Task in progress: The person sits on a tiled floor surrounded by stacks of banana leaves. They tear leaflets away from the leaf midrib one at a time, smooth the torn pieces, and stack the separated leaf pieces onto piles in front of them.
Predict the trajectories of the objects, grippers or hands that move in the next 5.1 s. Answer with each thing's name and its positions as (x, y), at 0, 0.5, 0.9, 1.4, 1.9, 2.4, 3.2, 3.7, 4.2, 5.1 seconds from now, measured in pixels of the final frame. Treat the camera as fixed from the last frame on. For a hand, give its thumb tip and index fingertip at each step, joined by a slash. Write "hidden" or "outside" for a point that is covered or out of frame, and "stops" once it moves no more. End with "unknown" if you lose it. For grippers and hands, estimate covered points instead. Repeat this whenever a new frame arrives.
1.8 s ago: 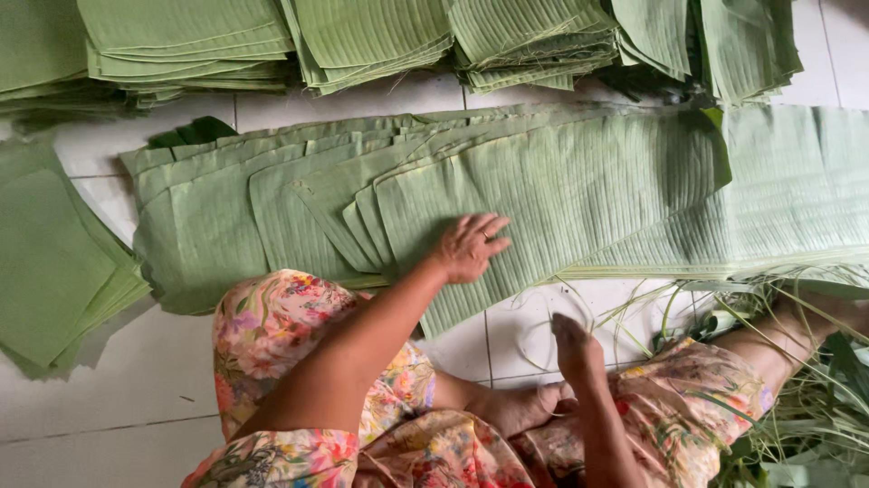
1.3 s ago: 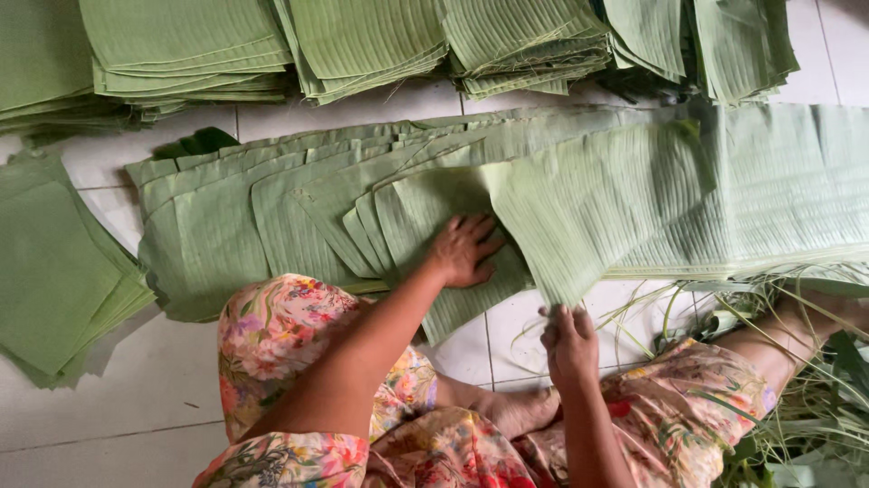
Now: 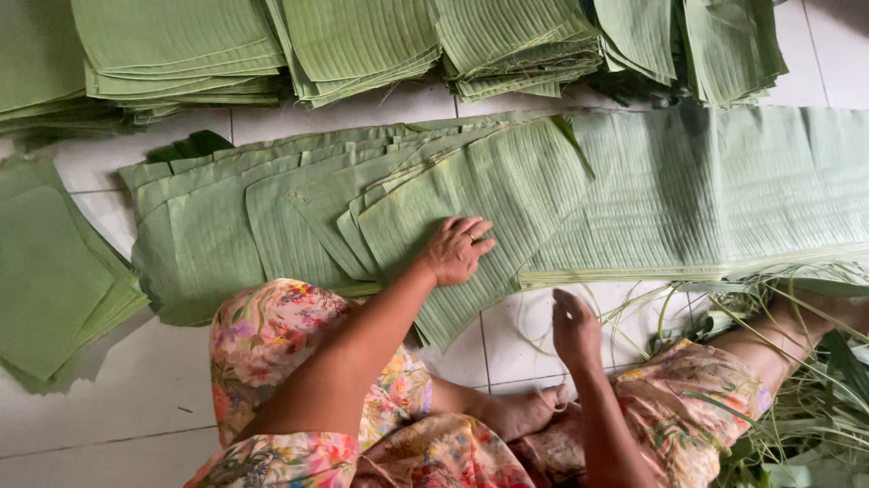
short banana leaf section: (489, 210) (539, 223) (482, 269) (464, 254) (451, 264) (457, 271) hidden hidden hidden hidden
bundle of square banana leaf pieces: (394, 224) (394, 224) (394, 224) (394, 224) (394, 224) (394, 224) (427, 260) (477, 254) (496, 238) (469, 256)
left hand: (475, 260)/(491, 242) (483, 266)/(486, 228) (470, 222)/(470, 194) (471, 245)/(477, 215) (473, 252)/(480, 237) (472, 252)/(481, 233) (382, 257)/(376, 260) (410, 220)/(384, 236) (450, 239)/(437, 228) (447, 233)/(443, 229)
right hand: (558, 304)/(557, 290) (548, 297)/(541, 307) (482, 352)/(479, 360) (553, 361)/(545, 362) (504, 257)/(501, 252) (543, 284)/(538, 286) (525, 242)/(530, 230) (519, 268)/(519, 264) (511, 275)/(510, 270) (498, 272)/(495, 266)

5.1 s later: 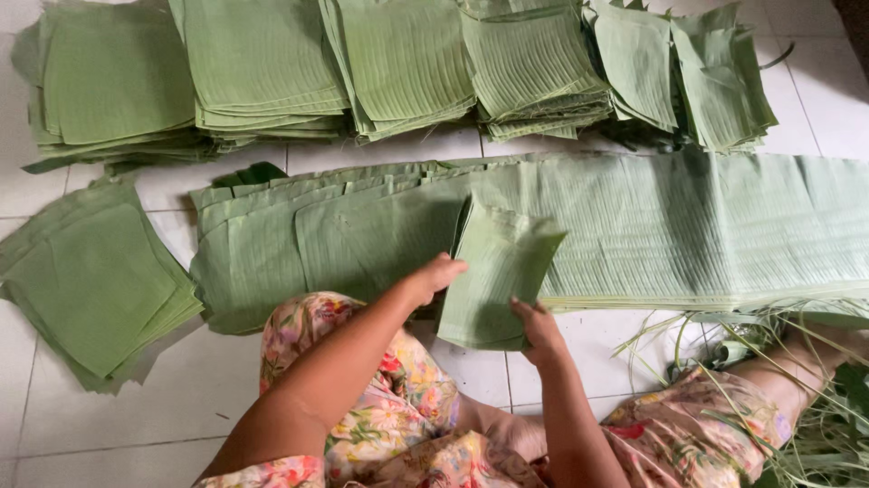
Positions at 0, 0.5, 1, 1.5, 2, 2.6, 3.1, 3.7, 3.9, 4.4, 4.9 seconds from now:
bundle of square banana leaf pieces: (496, 274) (512, 272) (503, 280) (501, 282) (439, 195) (111, 277) stops
long banana leaf half: (659, 230) (659, 230) (659, 230) (659, 230) (659, 230) (659, 230) (659, 230) (659, 230) (659, 230) (634, 228) (662, 238)
single square banana leaf piece: hidden hidden hidden hidden (498, 293) (510, 289) (481, 271) hidden hidden hidden hidden
left hand: (467, 262)/(463, 259) (459, 285)/(453, 276) (463, 268)/(458, 250) (473, 260)/(468, 254) (366, 236)/(365, 224) (97, 335)/(82, 334) (153, 284)/(122, 269) (390, 276)/(421, 255) (386, 278)/(419, 256) (463, 272)/(484, 252) (478, 274)/(473, 262)
right hand: (516, 300)/(512, 295) (520, 311)/(522, 298) (511, 319)/(515, 304) (515, 324)/(515, 311) (509, 321)/(509, 314) (522, 318)/(521, 312) (501, 307)/(502, 298) (457, 317)/(451, 309) (474, 303)/(467, 301) (552, 290)/(548, 291) (547, 341)/(539, 337)

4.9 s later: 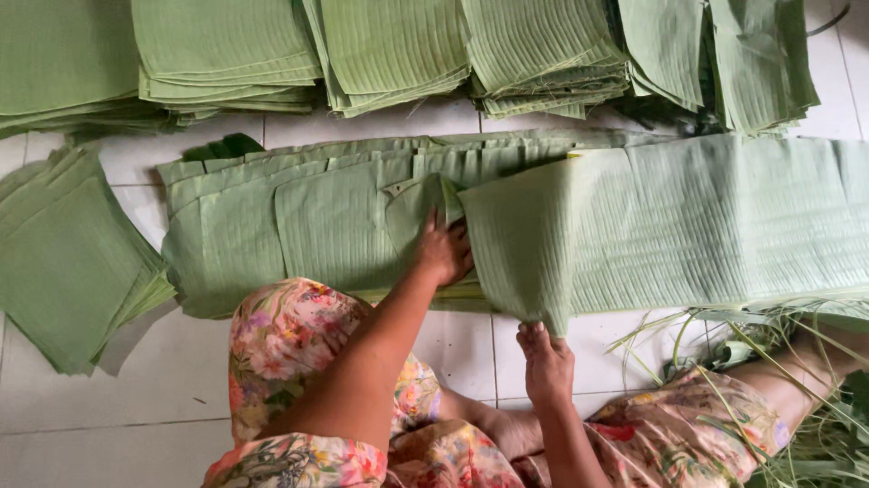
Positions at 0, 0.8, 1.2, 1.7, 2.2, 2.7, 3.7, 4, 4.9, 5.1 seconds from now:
long banana leaf half: (672, 230) (716, 259) (738, 266) (735, 261) (702, 250) (650, 227) (683, 243) (686, 249) (645, 225) (665, 223)
banana leaf tip piece: (424, 210) (462, 219) (520, 241) (699, 1) (669, 59) stops
left hand: (473, 257)/(469, 243) (437, 238)/(409, 217) (482, 236)/(486, 219) outside (553, 113)/(553, 62) (480, 271)/(493, 255) (479, 275)/(482, 240) (460, 226)/(462, 198) (486, 288)/(500, 267) (496, 284)/(503, 254)
right hand: (541, 329)/(534, 325) (617, 374)/(602, 376) (602, 373)/(588, 374) (583, 376)/(572, 375) (512, 344)/(501, 349) (524, 298)/(518, 301) (585, 367)/(579, 364) (544, 359)/(535, 360) (545, 302)/(540, 295) (561, 295)/(556, 287)

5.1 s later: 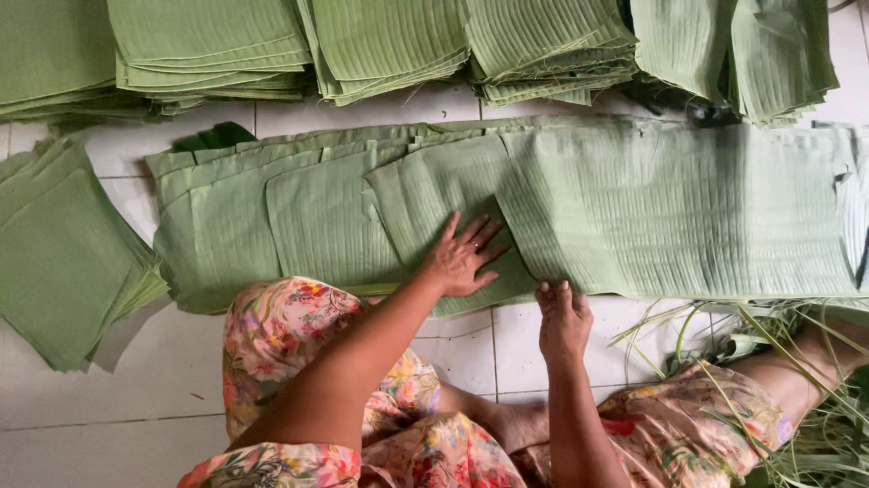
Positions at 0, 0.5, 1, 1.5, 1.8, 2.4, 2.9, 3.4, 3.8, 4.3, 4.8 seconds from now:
long banana leaf half: (672, 214) (668, 258) (642, 230) (617, 218) (632, 217) (663, 258) (641, 260) (596, 229) (605, 224) (636, 277) (594, 274)
left hand: (497, 276)/(504, 245) (494, 282)/(501, 248) (445, 184)/(441, 158) (488, 275)/(499, 257) (493, 269)/(506, 250) (497, 274)/(500, 244) (479, 216)/(474, 192) (495, 272)/(509, 256) (499, 277)/(514, 256) (501, 276)/(511, 244) (443, 176)/(436, 153)
right hand: (563, 286)/(558, 278) (602, 371)/(592, 368) (520, 330)/(514, 330) (525, 299)/(520, 300) (555, 286)/(546, 285) (585, 353)/(580, 349) (554, 357)/(552, 368) (486, 321)/(475, 325) (558, 294)/(552, 292) (619, 366)/(611, 365) (506, 349)/(495, 354)

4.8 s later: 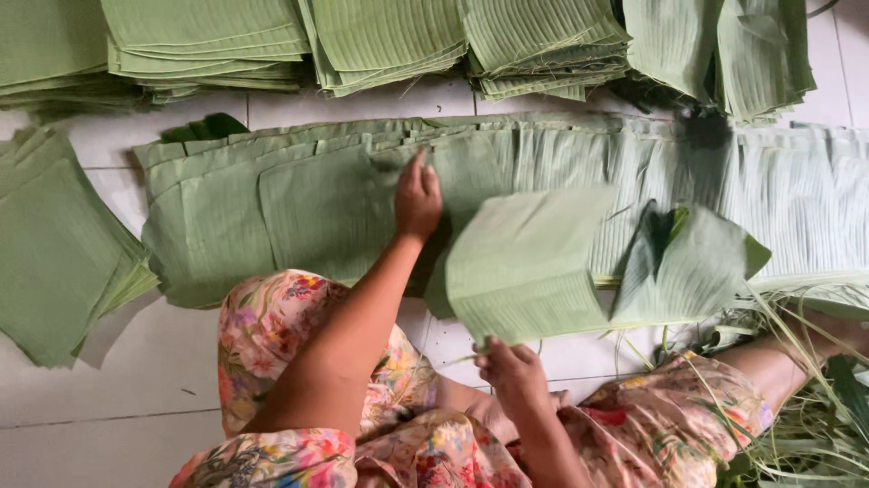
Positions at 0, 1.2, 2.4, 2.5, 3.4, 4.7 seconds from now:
long banana leaf half: (584, 268) (634, 317) (633, 305) (639, 298) (529, 268) (689, 294)
narrow banana leaf strips: hidden hidden (458, 211) (412, 171) (380, 181) (370, 172)
left hand: (437, 171)/(429, 148) (490, 274)/(495, 238) (466, 229)/(465, 238) (427, 193)/(415, 185) (491, 249)/(485, 276) (371, 195)/(355, 183)
right hand: (498, 343)/(488, 348) (557, 333)/(552, 333) (570, 326)/(564, 331) (580, 328)/(574, 334) (505, 330)/(495, 335) (652, 350)/(639, 356)

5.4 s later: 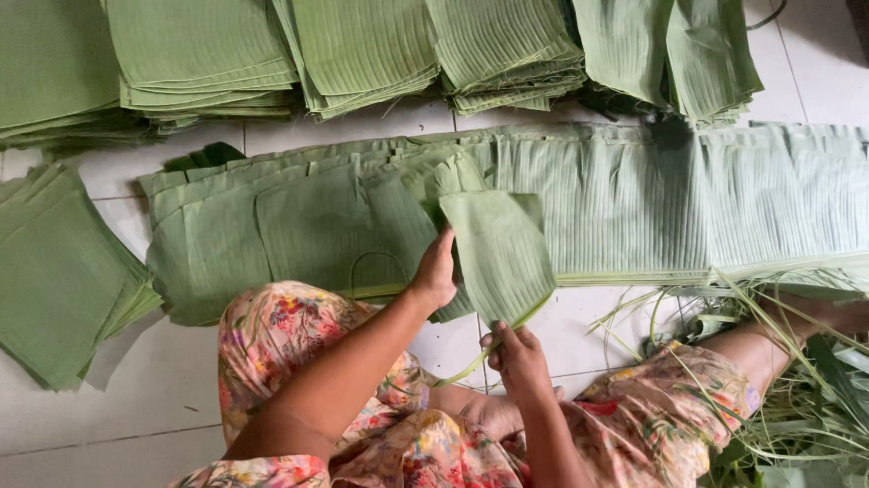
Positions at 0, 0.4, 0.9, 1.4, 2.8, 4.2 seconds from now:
long banana leaf half: (500, 255) (481, 252) (464, 242) (491, 250) (487, 233) (715, 55)
narrow banana leaf strips: (434, 190) (435, 195) (414, 175) (442, 177) (429, 190) (690, 34)
bundle of square banana leaf pieces: (414, 237) (414, 237) (414, 237) (414, 237) (414, 237) (445, 224)
left hand: (450, 233)/(466, 229) (451, 227)/(456, 232) (431, 207)/(436, 206) (459, 225)/(467, 220) (442, 208)/(454, 205) (447, 226)/(445, 211)
right hand: (504, 323)/(496, 326) (512, 363)/(506, 362) (793, 243)/(803, 232) (538, 289)/(531, 295) (611, 192)/(584, 187) (747, 126)/(734, 132)

